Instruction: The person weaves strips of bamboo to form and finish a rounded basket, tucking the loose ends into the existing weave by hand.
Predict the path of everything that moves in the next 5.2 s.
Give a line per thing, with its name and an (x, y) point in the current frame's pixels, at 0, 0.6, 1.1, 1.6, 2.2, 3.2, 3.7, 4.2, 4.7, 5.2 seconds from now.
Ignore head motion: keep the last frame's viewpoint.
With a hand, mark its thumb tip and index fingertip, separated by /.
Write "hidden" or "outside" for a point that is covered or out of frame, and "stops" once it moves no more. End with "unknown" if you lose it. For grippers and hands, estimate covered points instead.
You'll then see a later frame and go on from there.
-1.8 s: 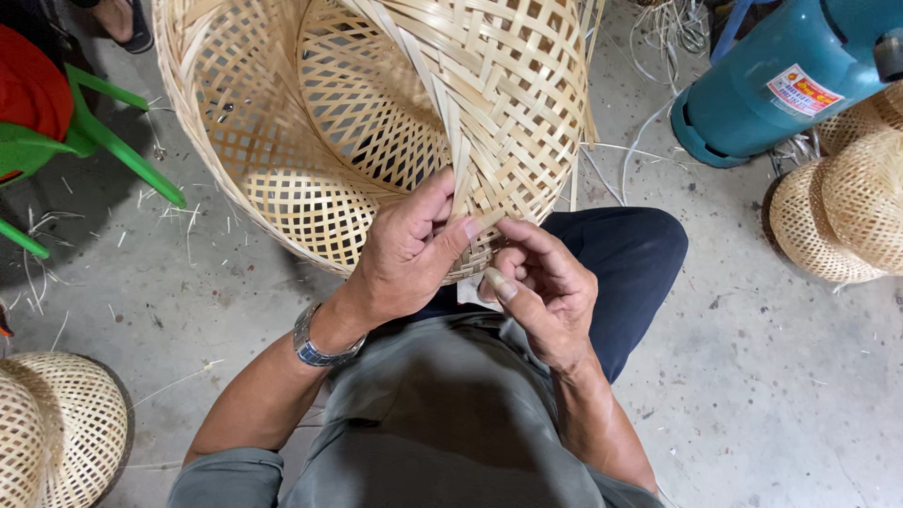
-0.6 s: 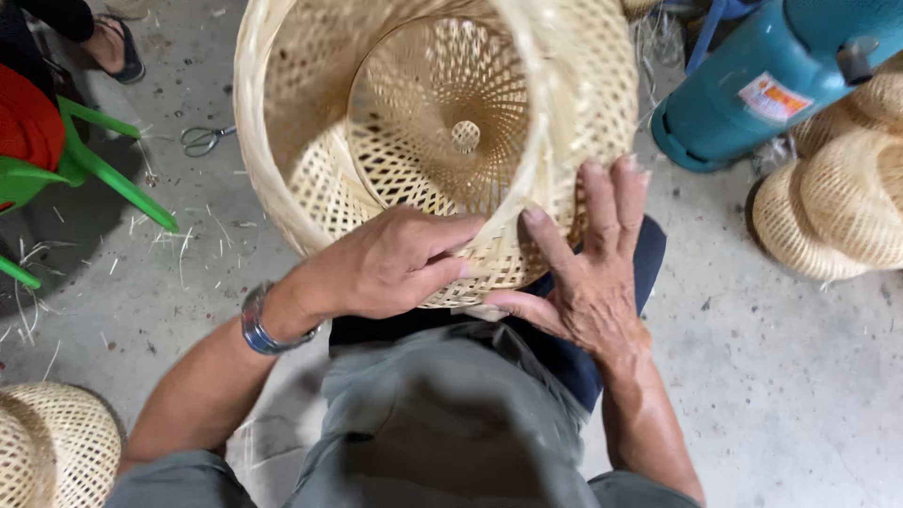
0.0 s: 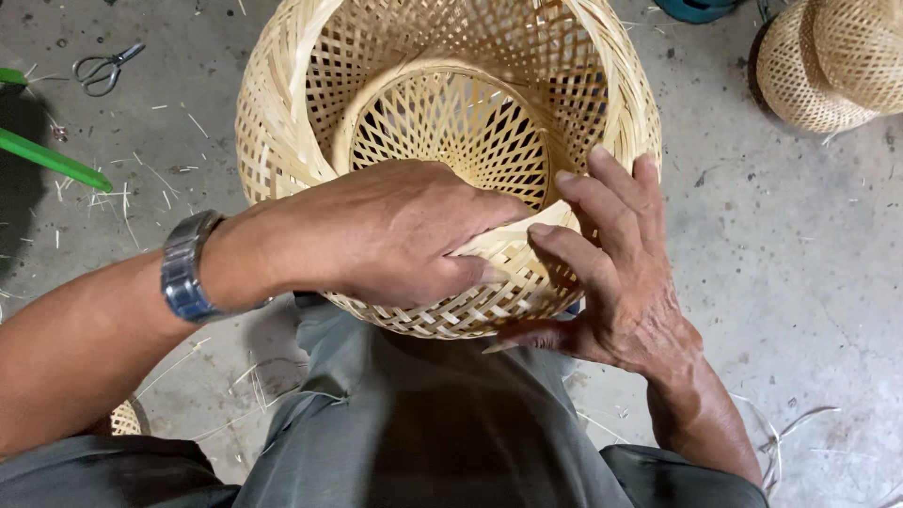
round woven bamboo basket: (449, 141) (453, 123) (452, 145) (480, 104) (482, 111) (479, 105) (482, 108) stops
left hand: (465, 272)/(471, 247) (541, 325)/(551, 283) (494, 291)/(507, 208) (521, 276)/(570, 168) (507, 268)/(560, 168) (511, 267)/(551, 171) (506, 263)/(559, 162) (494, 252)/(553, 150) (488, 262)/(540, 152) (493, 261)/(552, 161)
right hand: (500, 340)/(543, 228) (511, 319)/(532, 216) (512, 325)/(520, 222) (539, 313)/(558, 220) (541, 316)/(536, 233) (554, 283)/(575, 252) (542, 277)/(558, 224) (578, 214)/(547, 193) (575, 226)/(553, 187) (583, 257)/(530, 235)

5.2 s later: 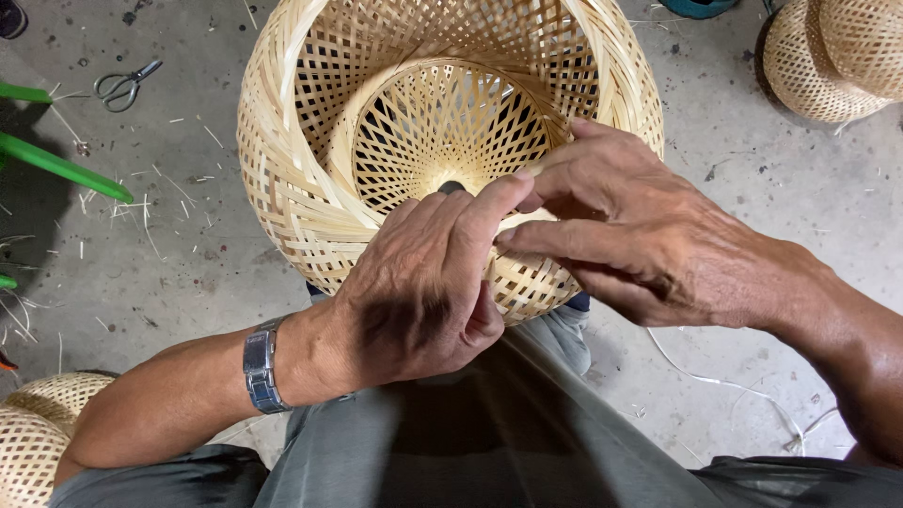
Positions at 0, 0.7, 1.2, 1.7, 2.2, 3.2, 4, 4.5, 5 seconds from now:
round woven bamboo basket: (449, 127) (457, 123) (457, 121) (478, 110) (442, 35) (435, 29) (423, 18) (435, 21) (435, 34)
left hand: (472, 272)/(511, 172) (475, 273)/(515, 164) (477, 270)/(508, 189) (514, 231)/(508, 195) (519, 203)/(544, 155) (517, 208)/(544, 155) (520, 209)/(548, 155) (528, 210)/(553, 156) (561, 203)/(559, 184)
right hand: (566, 263)/(508, 244) (567, 253)/(531, 186) (572, 258)/(532, 189) (566, 314)/(562, 240) (540, 291)/(558, 194) (539, 270)/(547, 199) (534, 241)/(543, 200) (554, 205)/(573, 197) (607, 182)/(656, 134)

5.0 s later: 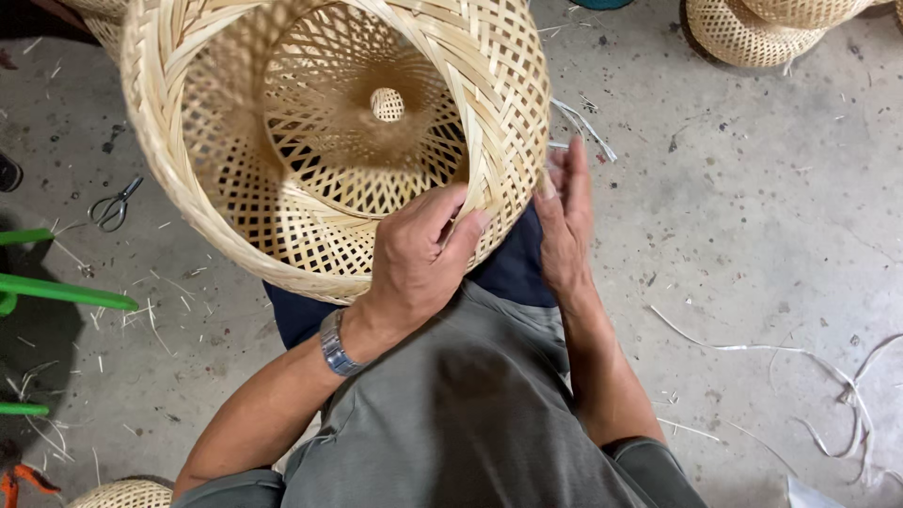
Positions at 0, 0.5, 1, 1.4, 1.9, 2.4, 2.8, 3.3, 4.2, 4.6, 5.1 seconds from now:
round woven bamboo basket: (336, 102) (344, 101) (324, 102) (312, 118) (336, 137) (332, 139) (335, 140) (342, 141) (358, 120) (360, 118) (336, 94)
left hand: (486, 212)/(480, 196) (441, 245)/(435, 213) (412, 215)/(426, 194) (431, 238)/(432, 169) (435, 250)/(444, 200) (429, 252)/(452, 196) (437, 248)/(453, 200) (442, 244)/(439, 216) (431, 246)/(430, 239) (431, 251)/(437, 207) (471, 229)/(489, 175)
right hand: (539, 183)/(577, 131) (519, 232)/(508, 157) (492, 243)/(490, 161) (474, 256)/(514, 173) (458, 272)/(474, 196) (455, 273)/(473, 205) (456, 267)/(475, 208) (452, 273)/(450, 235) (503, 241)/(511, 144) (497, 243)/(506, 152) (517, 276)/(517, 141)

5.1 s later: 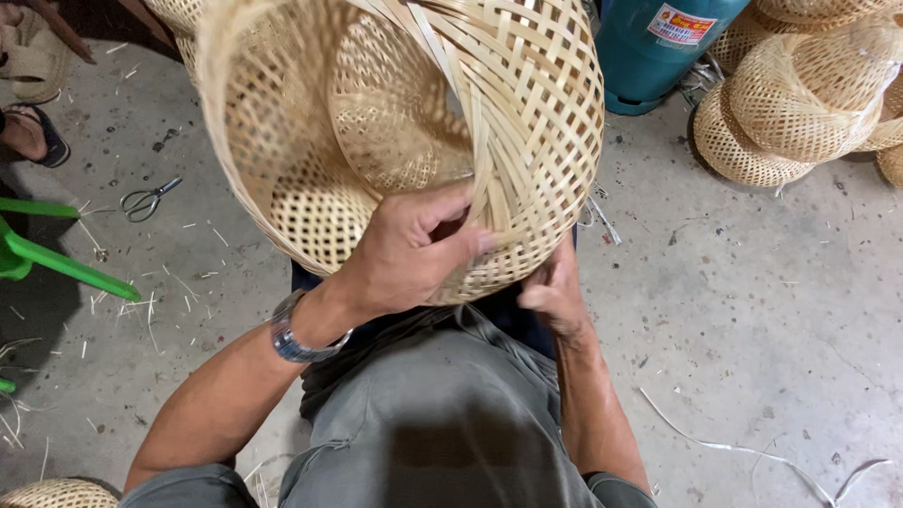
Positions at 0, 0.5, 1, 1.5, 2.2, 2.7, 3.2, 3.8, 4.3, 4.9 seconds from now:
round woven bamboo basket: (401, 110) (350, 89) (335, 96) (321, 96) (323, 100) (343, 110) (371, 113) (378, 76) (387, 74) (411, 61)
left hand: (498, 238)/(520, 195) (468, 231)/(471, 169) (456, 221)/(460, 161) (437, 225)/(461, 183) (471, 217)/(473, 227) (483, 237)/(479, 225) (304, 283)/(240, 228) (320, 223)/(195, 160) (316, 188)/(190, 156) (357, 196)/(204, 165)
right hand: (526, 295)/(538, 184) (467, 259)/(505, 177) (485, 267)/(484, 227) (464, 278)/(468, 224) (503, 252)/(514, 217) (455, 206)/(608, 80) (491, 200)/(608, 103) (498, 173)/(610, 79) (482, 202)/(613, 104) (491, 193)/(632, 117)

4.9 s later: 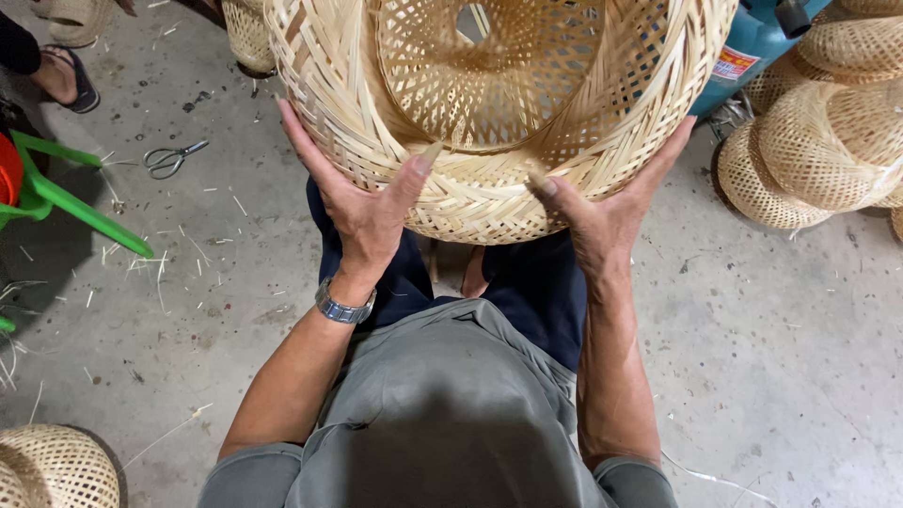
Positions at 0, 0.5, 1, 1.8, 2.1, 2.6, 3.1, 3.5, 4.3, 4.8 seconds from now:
round woven bamboo basket: (497, 42) (455, 27) (392, 27) (385, 96) (367, 109) (364, 107) (377, 107) (342, 115) (393, 126) (406, 163)
left hand: (424, 164)/(283, 114) (381, 165)/(240, 113) (281, 114)/(156, 16) (440, 247)/(422, 175) (435, 254)/(432, 219) (479, 229)/(474, 205) (473, 217)/(507, 177) (460, 232)/(492, 167) (451, 255)/(487, 184) (475, 264)/(509, 223)
right hand: (544, 182)/(688, 125) (530, 190)/(680, 124) (533, 193)/(608, 92) (489, 207)/(546, 122) (491, 236)/(552, 131) (476, 242)/(538, 142) (494, 235)/(534, 150) (490, 259)/(515, 176) (490, 302)/(554, 206) (497, 327)/(536, 226)

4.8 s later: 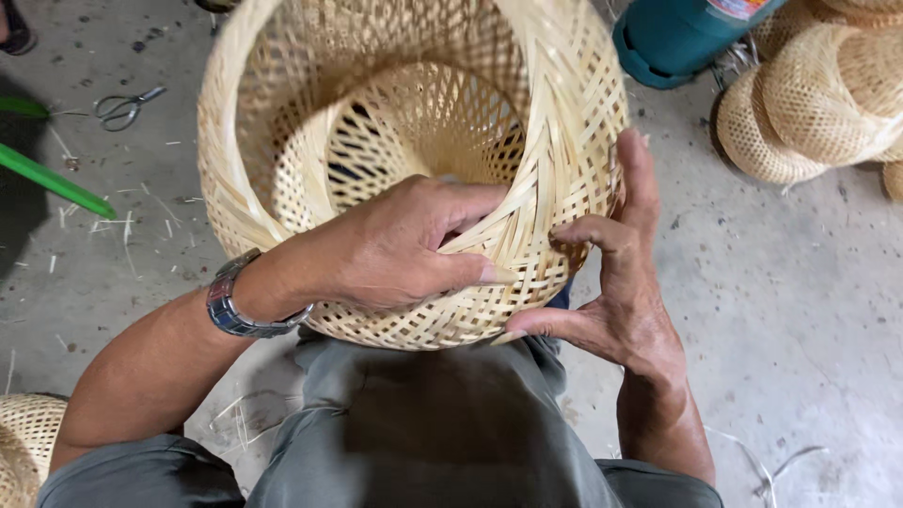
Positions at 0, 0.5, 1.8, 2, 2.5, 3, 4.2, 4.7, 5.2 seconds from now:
round woven bamboo basket: (413, 148) (419, 147) (402, 149) (403, 149) (402, 142) (398, 142) (393, 135) stops
left hand: (494, 276)/(533, 224) (478, 283)/(525, 228) (490, 293)/(511, 244) (481, 300)/(491, 263) (473, 308)/(503, 260) (471, 305)/(514, 251) (478, 305)/(517, 231) (481, 294)/(523, 215) (477, 297)/(530, 214)
right hand: (511, 330)/(563, 225) (525, 342)/(578, 237) (512, 353)/(509, 282) (496, 346)/(507, 294) (510, 340)/(506, 281) (511, 345)/(504, 278) (502, 332)/(500, 273) (506, 363)/(511, 275) (502, 343)/(501, 274)

